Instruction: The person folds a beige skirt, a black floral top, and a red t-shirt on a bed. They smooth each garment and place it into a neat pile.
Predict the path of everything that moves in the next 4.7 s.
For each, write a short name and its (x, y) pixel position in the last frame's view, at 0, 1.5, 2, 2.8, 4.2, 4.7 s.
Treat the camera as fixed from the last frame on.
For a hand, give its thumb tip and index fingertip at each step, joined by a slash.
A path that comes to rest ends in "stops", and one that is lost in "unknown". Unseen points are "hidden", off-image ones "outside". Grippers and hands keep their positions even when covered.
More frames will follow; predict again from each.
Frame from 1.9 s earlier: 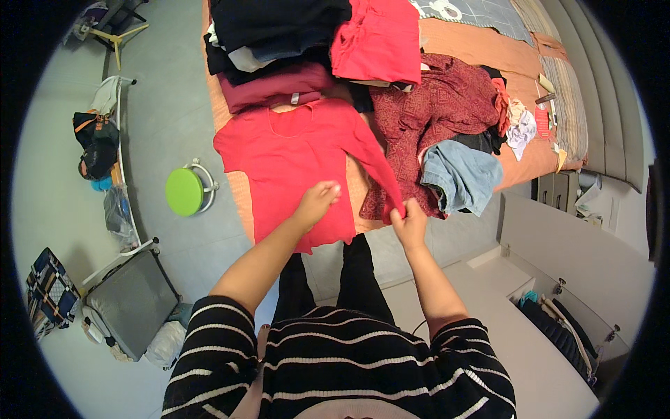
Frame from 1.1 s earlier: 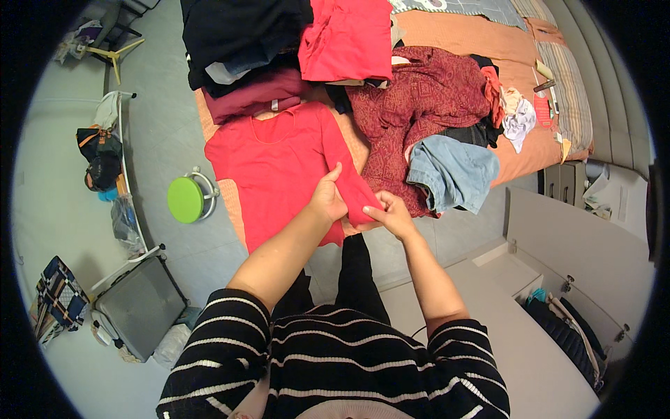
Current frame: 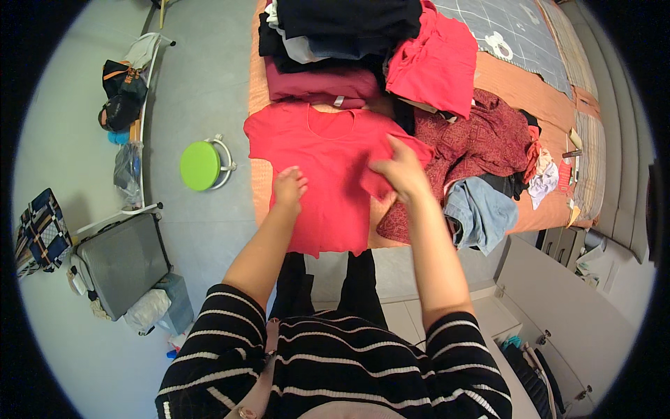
red long-sleeve t-shirt: (326, 173) (309, 168) (309, 164) (317, 170) (326, 173) (329, 171)
left hand: (297, 170)/(297, 167) (251, 149)/(260, 154) (210, 154)/(217, 146) (348, 164)/(354, 140) (339, 165)/(333, 138) (364, 122)/(369, 124)
right hand: (371, 163)/(387, 133) (326, 129)/(318, 138) (306, 133)/(305, 141) (374, 125)/(366, 125) (446, 154)/(443, 155) (411, 128)/(413, 125)

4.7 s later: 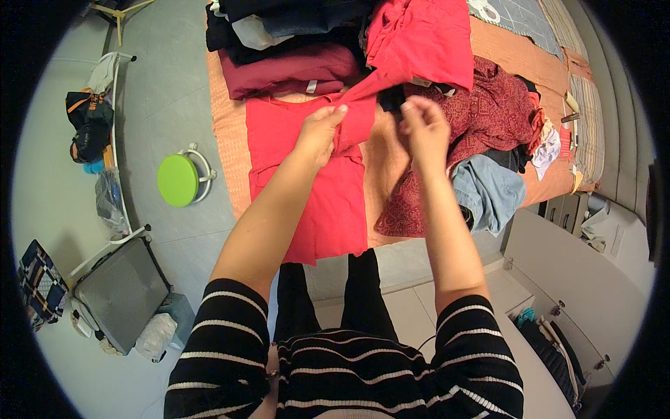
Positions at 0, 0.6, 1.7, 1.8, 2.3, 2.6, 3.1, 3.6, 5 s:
red long-sleeve t-shirt: (310, 173) (307, 179) (304, 176) (307, 176) (314, 171) (309, 172) (308, 174) (312, 181) (307, 146)
left hand: (344, 108)/(350, 108) (329, 117)/(327, 121) (374, 192)/(372, 162) (339, 163)/(320, 131) (316, 155)/(301, 127) (301, 163)/(285, 141) (267, 146)/(251, 147) (285, 271)/(281, 262) (260, 152)/(259, 149)
right hand: (403, 108)/(405, 104) (358, 154)/(362, 153) (421, 137)/(418, 128) (475, 143)/(465, 122) (465, 145)/(455, 140) (411, 130)/(404, 134) (355, 150)/(371, 141) (351, 268)/(349, 261) (362, 143)/(356, 142)

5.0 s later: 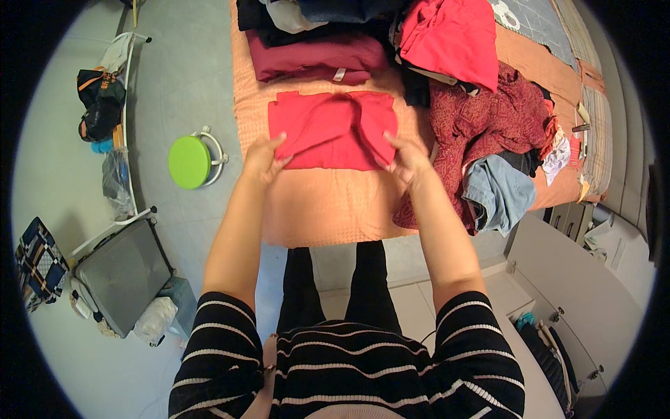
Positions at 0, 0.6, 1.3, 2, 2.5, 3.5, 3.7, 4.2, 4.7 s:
red long-sleeve t-shirt: (333, 132) (333, 132) (422, 99) (460, 17) stops
light blue denim shorts: (500, 193) (500, 193) (500, 193) (500, 193) (521, 192) outside outside outside outside
left hand: (284, 135)/(282, 132) (285, 147)/(279, 142) (390, 131)/(390, 95) (433, 66)/(440, 71) (446, 157)/(446, 160) (414, 320)/(427, 209) (294, 310)/(301, 258) (60, 312)/(76, 301) (100, 372)/(95, 333)
right hand: (386, 134)/(379, 132) (391, 143)/(393, 143) (469, 98)/(465, 72) (430, 32)/(442, 4) (487, 193)/(506, 176) (449, 379)/(487, 354) (317, 346)/(330, 284) (234, 305)/(249, 244) (102, 393)/(115, 392)

